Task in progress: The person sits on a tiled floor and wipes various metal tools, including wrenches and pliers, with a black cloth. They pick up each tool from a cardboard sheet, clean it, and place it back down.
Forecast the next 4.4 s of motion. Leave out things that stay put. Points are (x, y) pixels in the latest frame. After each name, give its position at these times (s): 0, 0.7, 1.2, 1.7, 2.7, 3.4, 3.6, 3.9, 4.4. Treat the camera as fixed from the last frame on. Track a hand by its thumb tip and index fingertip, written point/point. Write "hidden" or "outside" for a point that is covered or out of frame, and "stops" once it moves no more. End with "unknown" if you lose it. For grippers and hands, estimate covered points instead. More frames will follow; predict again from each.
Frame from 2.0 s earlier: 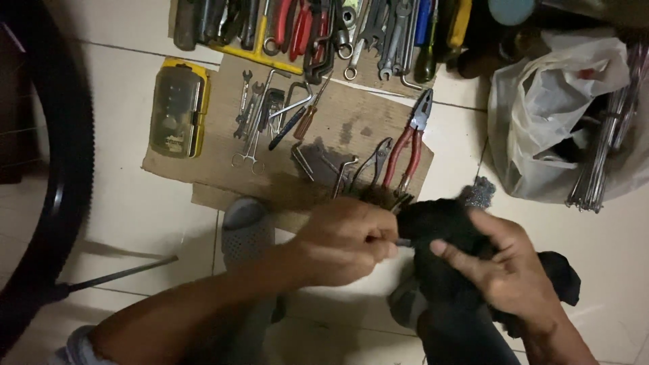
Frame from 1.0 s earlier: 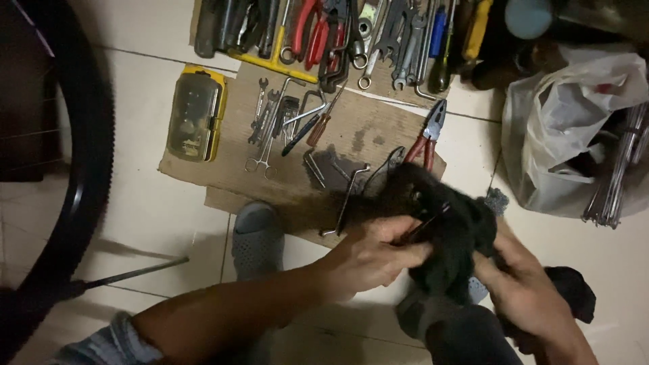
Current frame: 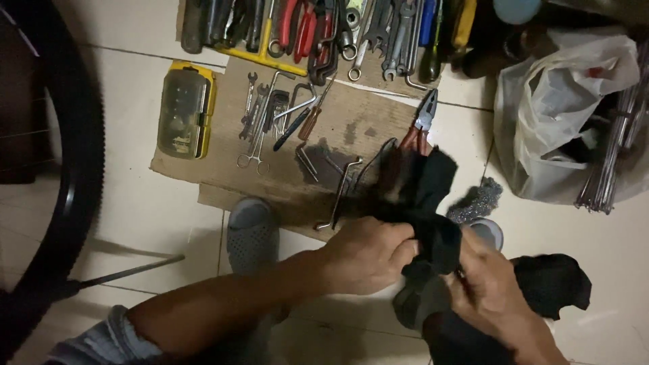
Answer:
black cloth: (428, 223) (467, 223) (440, 237) (430, 258) (426, 269) (446, 255) stops
flat dark open-end wrench: hidden hidden (445, 220) (435, 221) (416, 222) (390, 20) (391, 8) (395, 1) (395, 1)
left hand: (412, 248)/(400, 257) (413, 237)/(408, 245) (424, 226)/(413, 260) (433, 232)/(434, 226) (424, 201)/(426, 217) (396, 35)/(390, 26) (388, 21)/(391, 19) (432, 56)/(417, 54) (421, 78)/(408, 94)
right hand: (443, 267)/(433, 239) (485, 223)/(494, 205) (450, 233)/(445, 236) (417, 254)/(422, 262) (416, 256)/(416, 249) (466, 230)/(472, 237) (470, 231)/(471, 231) stops

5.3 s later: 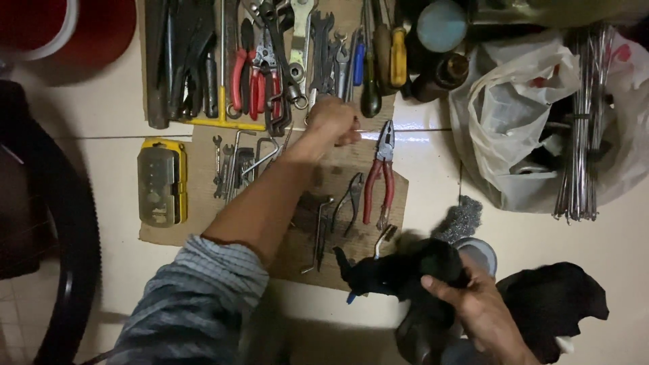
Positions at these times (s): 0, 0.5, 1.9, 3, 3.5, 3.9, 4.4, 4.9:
black cloth: (418, 276) (433, 240) (465, 188) (458, 245) (429, 245) (394, 245) (404, 224) (425, 218)
long silver offset ring wrench: (353, 77) (375, 119) (412, 214) (400, 213) (345, 179) (336, 186) (377, 189) (392, 234)
silver offset ring wrench: (349, 75) (370, 115) (408, 212) (390, 198) (336, 168) (326, 174) stops
left hand: (357, 108)/(356, 115) (366, 156)/(364, 170) (399, 234)/(401, 250) (352, 221)/(358, 224) (320, 194)/(320, 199) (321, 207)/(323, 225) (342, 217)/(350, 226) (390, 244)/(393, 243)
right hand: (422, 278)/(428, 262) (458, 247)/(459, 220) (486, 167)/(486, 166) (478, 221)/(489, 213) (426, 217)/(454, 197) (395, 285)/(400, 224) (427, 223)/(427, 201) (431, 192)/(437, 188)

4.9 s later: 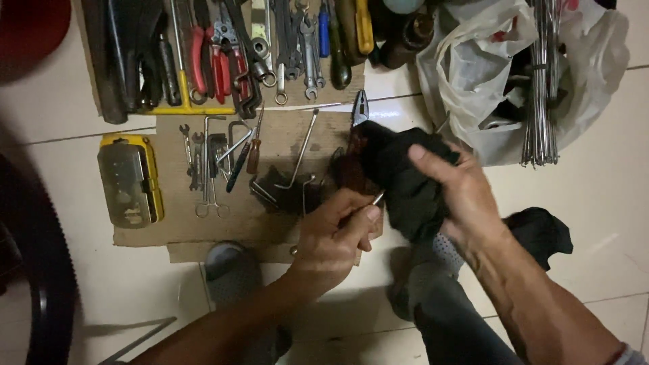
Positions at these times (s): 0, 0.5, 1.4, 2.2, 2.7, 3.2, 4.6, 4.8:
black cloth: (408, 177) (443, 169) (459, 108) (458, 187) hidden hidden hidden outside
long silver offset ring wrench: (377, 199) (394, 166) (372, 111) (384, 217) outside hidden outside outside
left hand: (377, 207)/(380, 206) (366, 215)/(367, 210) (331, 145)/(348, 151) (353, 245)/(370, 253) outside unknown
right hand: (410, 151)/(415, 147) (475, 140)/(458, 138) (475, 73)/(463, 75) (475, 154)/(483, 126) unknown

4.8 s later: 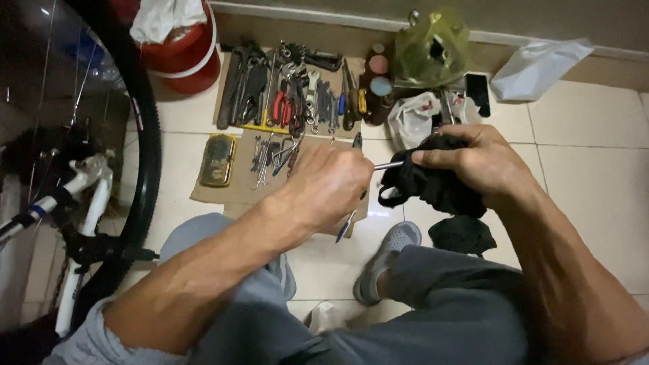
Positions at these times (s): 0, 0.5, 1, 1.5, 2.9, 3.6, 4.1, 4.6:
black cloth: (431, 180) (435, 138) (439, 150) (435, 163) (379, 153) (392, 177) (390, 181) (391, 183)
long silver offset ring wrench: (387, 165) (391, 177) (416, 173) (403, 184) (356, 132) (338, 100) stops
left hand: (357, 175)/(356, 184) (402, 180)/(403, 189) (417, 187)/(414, 193) (404, 197)/(408, 185) (367, 133)/(359, 136) (342, 113)/(338, 109) (343, 113)/(342, 116) (342, 109)/(339, 106)
right hand: (402, 166)/(409, 159) (434, 122)/(444, 116) (444, 122)/(458, 129) (434, 153)/(442, 145) (371, 154)/(371, 150) (387, 165)/(385, 167) (390, 169)/(386, 171) (391, 171)/(388, 173)

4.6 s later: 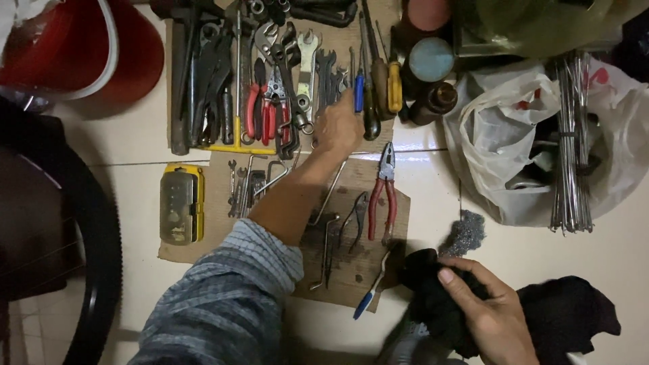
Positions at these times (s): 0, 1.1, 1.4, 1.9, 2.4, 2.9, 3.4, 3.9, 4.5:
black cloth: (441, 299) (439, 284) (421, 292) (408, 283) (361, 246) (405, 237) (408, 243) (368, 263) (365, 281)
silver offset ring wrench: (331, 191) (331, 191) (332, 187) (326, 184) (389, 222) (368, 251) (373, 261) (386, 232) hidden
left hand: (358, 113)/(355, 106) (326, 213)/(319, 216) (326, 214)/(315, 216) (323, 207)/(318, 213) (350, 253)/(361, 255) (350, 265)/(347, 264) (345, 284)/(345, 289) (337, 269)/(340, 273) (356, 231)/(359, 222)
right hand: (442, 274)/(437, 268) (442, 269)/(449, 253) (424, 270)/(432, 258) (417, 261)/(421, 254) (363, 239)/(372, 225) (399, 214)/(395, 211) (405, 213)/(400, 210) (364, 241)/(378, 239) (351, 269)/(354, 262)

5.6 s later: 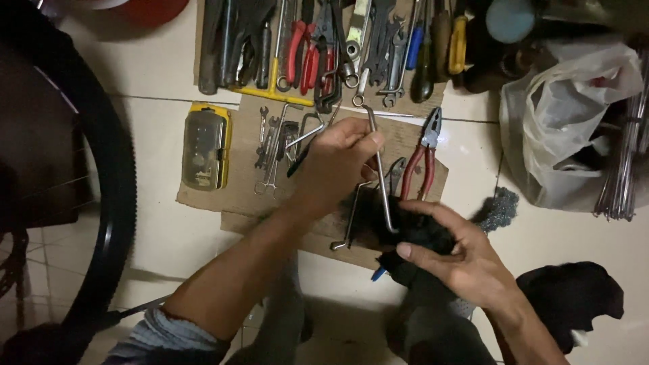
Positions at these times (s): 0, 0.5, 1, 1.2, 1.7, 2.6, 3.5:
black cloth: (416, 243) (399, 266) (414, 261) (423, 261) (434, 262) (435, 260) (431, 256)
long silver offset ring wrench: (408, 49) (408, 49) (408, 49) (408, 49) (408, 49) (414, 36) (407, 29)
silver offset ring wrench: (380, 170) (364, 183) (356, 166) (370, 118) (401, 47) (407, 35) (401, 24)
left hand: (377, 135)/(383, 144) (375, 188)/(371, 208) (370, 165)/(370, 167) (379, 129)/(380, 115) (397, 55)/(407, 40) (415, 77)/(410, 40) (414, 34)/(410, 29)
right hand: (398, 249)/(395, 211) (382, 273)/(378, 258) (401, 264)/(404, 244) (410, 261)/(413, 240) (427, 258)/(426, 247) (429, 256)/(428, 246) (424, 254)/(427, 244)

